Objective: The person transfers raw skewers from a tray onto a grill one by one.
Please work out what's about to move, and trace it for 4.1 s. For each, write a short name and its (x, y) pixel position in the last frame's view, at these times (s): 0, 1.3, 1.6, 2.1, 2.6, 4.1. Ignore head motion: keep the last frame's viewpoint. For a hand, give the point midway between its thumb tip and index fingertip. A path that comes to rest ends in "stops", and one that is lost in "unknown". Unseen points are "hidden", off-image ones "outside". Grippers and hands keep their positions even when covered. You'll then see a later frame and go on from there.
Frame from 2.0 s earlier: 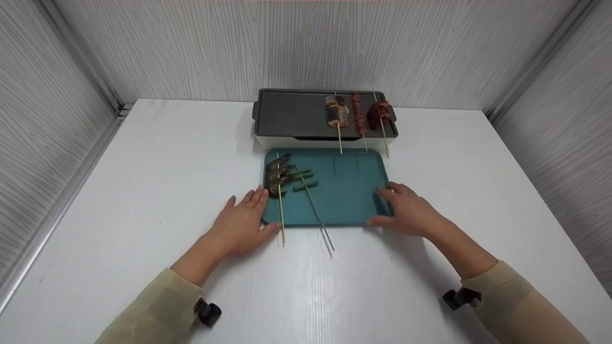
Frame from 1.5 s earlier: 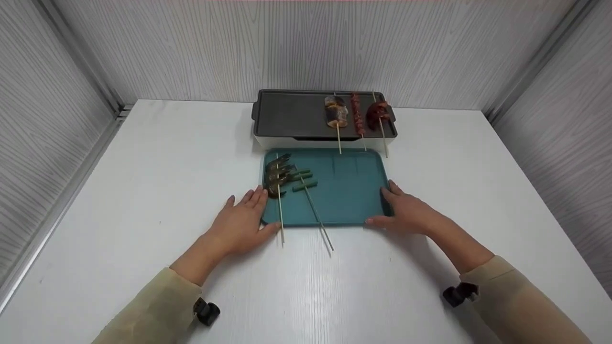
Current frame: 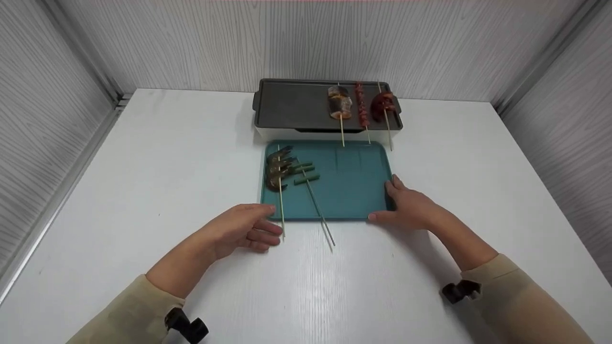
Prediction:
shrimp skewer: (279, 175) (279, 173) (279, 173) (278, 173) (280, 166) (272, 87)
left hand: (269, 206) (279, 210) (277, 211) (276, 212) (274, 210) (268, 128)

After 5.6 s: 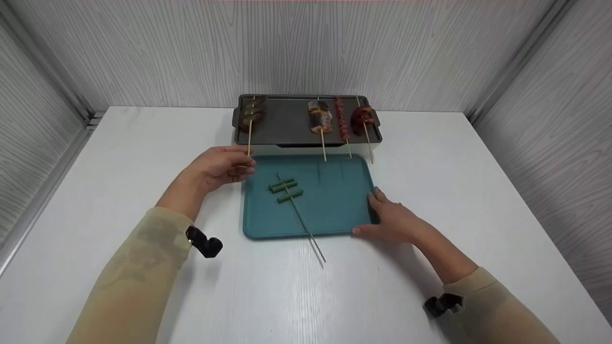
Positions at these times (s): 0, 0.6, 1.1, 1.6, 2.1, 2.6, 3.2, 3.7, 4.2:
left hand: (249, 151) (235, 168) (255, 197) (280, 225) (295, 228) (303, 228) (307, 223) (304, 230) (303, 233)

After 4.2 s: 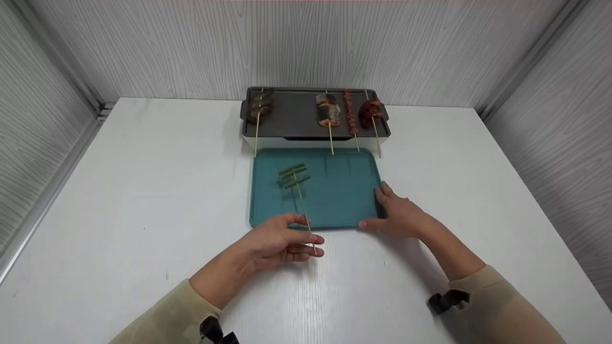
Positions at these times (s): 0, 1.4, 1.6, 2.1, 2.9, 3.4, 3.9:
green vegetable skewer: (296, 183) (296, 113) (296, 107) (293, 97) (293, 105) stops
left hand: (309, 225) (297, 160) (297, 151) (295, 136) stops

